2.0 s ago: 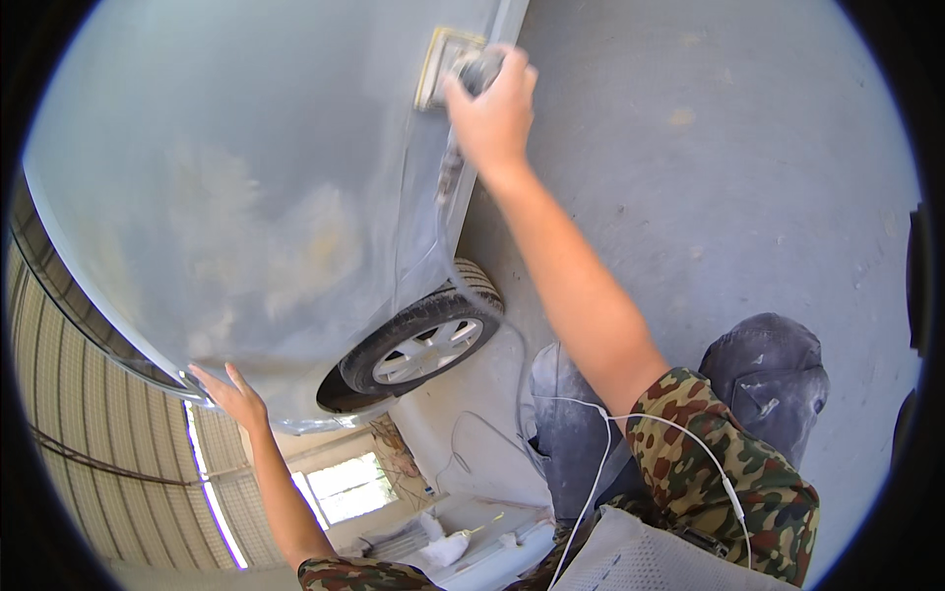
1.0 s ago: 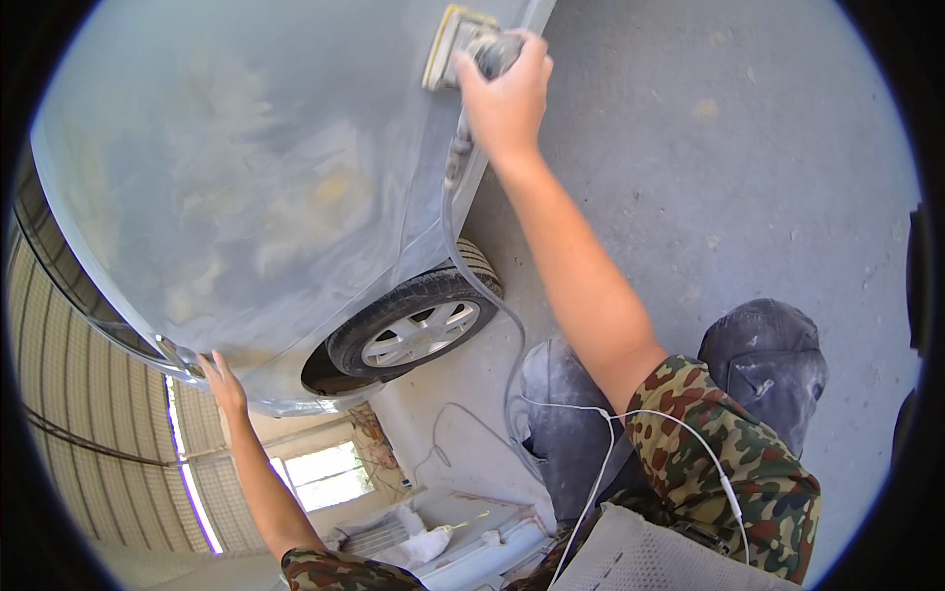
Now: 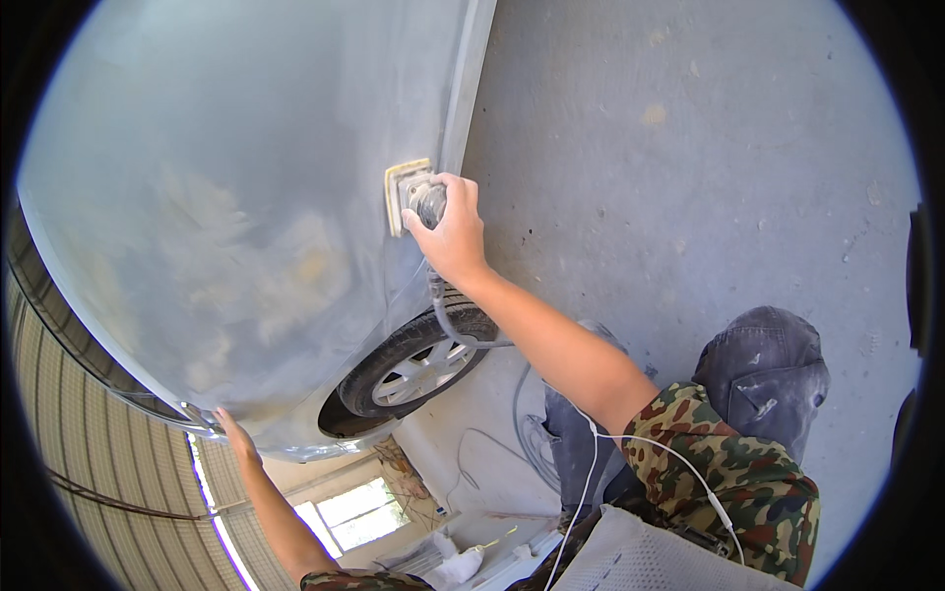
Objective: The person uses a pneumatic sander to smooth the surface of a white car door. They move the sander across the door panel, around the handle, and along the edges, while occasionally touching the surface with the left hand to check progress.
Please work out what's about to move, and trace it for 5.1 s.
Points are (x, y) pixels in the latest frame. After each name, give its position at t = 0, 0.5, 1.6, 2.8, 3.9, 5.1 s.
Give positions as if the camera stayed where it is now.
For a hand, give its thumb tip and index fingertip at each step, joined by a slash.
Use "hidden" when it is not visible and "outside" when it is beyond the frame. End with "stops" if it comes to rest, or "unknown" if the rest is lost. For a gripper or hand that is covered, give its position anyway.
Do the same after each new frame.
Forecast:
pneumatic sander with yellow pad: (416, 198) (446, 111) outside (397, 153) (349, 197) (382, 84)
right hand: (409, 206)/(438, 171) (437, 116)/(469, 82) outside (391, 167)/(414, 139) (361, 223)/(359, 194) (376, 104)/(399, 61)

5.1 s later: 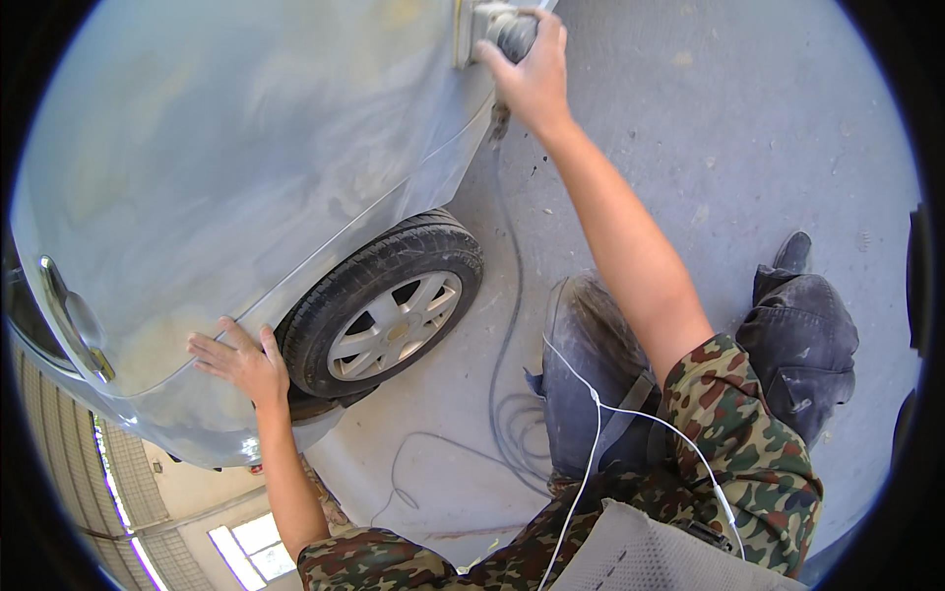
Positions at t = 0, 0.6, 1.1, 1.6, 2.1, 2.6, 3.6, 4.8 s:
pneumatic sander with yellow pad: (495, 31) (409, 177) outside outside (435, 232) (346, 85) (75, 401) (77, 350)
left hand: (263, 326)/(221, 314) (288, 325)/(255, 300) (305, 289)/(241, 250) (397, 343)/(355, 315) (419, 371)/(388, 357) (300, 463)/(266, 450) (265, 475)/(241, 475) (242, 464)/(229, 468)
right hand: (479, 49)/(524, 15) (416, 214)/(428, 172) outside outside (442, 253)/(438, 234) (341, 115)/(405, 27) (90, 407)/(56, 397) (70, 369)/(44, 344)

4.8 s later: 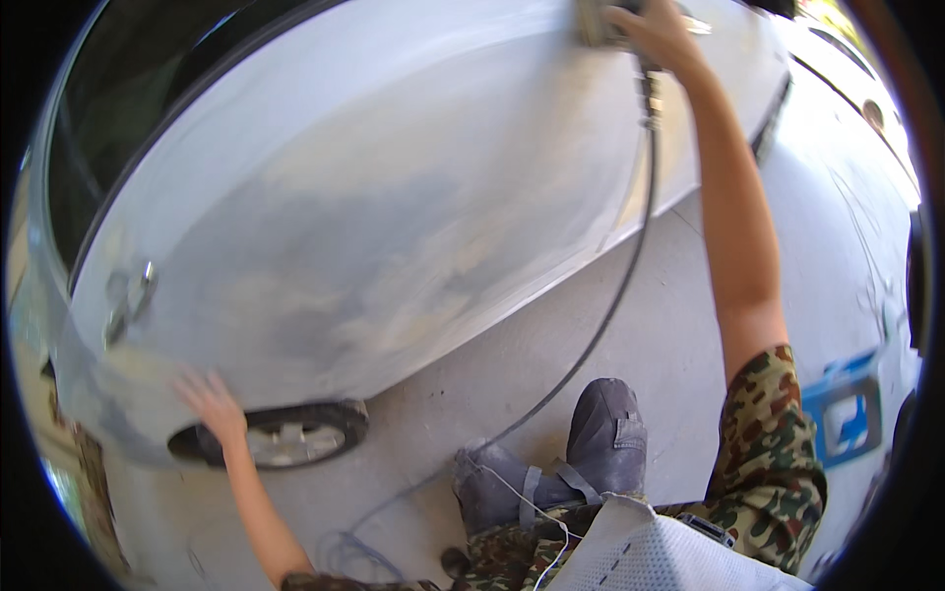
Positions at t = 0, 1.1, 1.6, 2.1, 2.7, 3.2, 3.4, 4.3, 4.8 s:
pneumatic sander with yellow pad: (608, 21) (180, 260) (209, 141) (160, 191) (224, 95) (141, 151) (134, 145) (163, 120) (558, 45)
left hand: (208, 371)/(177, 361) (211, 372)/(190, 339) (91, 266)/(65, 238) (81, 247)/(59, 221) (75, 248)/(56, 222) (65, 268)/(45, 242) (69, 246)/(51, 219) (103, 160)/(85, 157) (114, 197)/(86, 229)
right hand: (625, 15)/outside (202, 303)/(175, 277) (210, 167)/(217, 109) (169, 215)/(165, 167) (212, 104)/(247, 40) (134, 169)/(147, 102) (134, 163)/(143, 102) (186, 157)/(174, 96) (547, 50)/(596, 23)

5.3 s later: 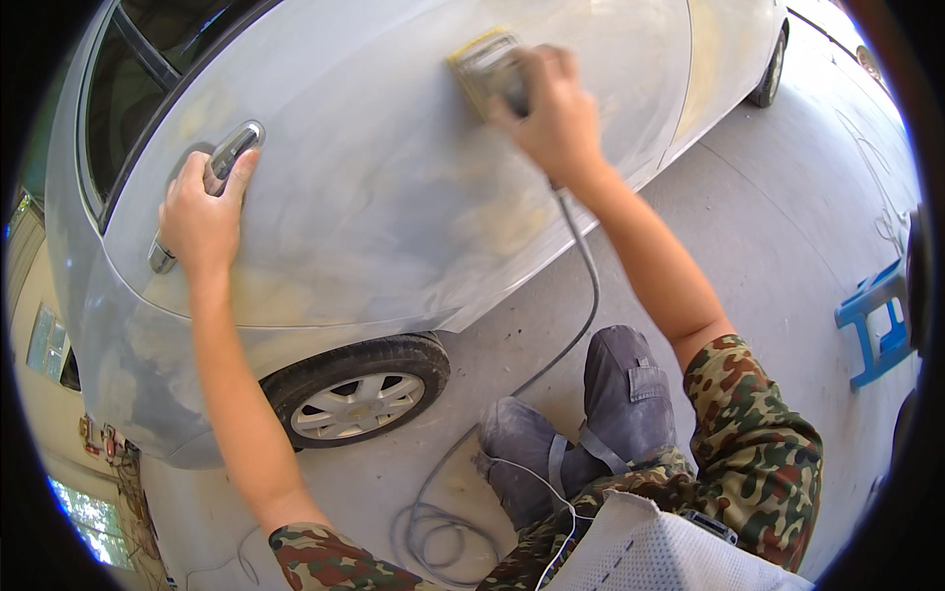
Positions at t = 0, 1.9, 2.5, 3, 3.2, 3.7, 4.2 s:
pneumatic sander with yellow pad: (495, 75) outside outside (669, 21) (615, 36) (681, 32) (454, 146)
left hand: (255, 152)/(212, 189) (258, 107)/(202, 123) (237, 117)/(191, 135) (242, 125)/(199, 138) (242, 127)/(198, 139) (225, 175)/(191, 175) (219, 230)/(187, 236)
right hand: (503, 103)/(517, 60) (640, 5)/outside outside (666, 21)/(685, 9) (624, 62)/(638, 33) (676, 25)/(694, 20) (460, 170)/(459, 133)

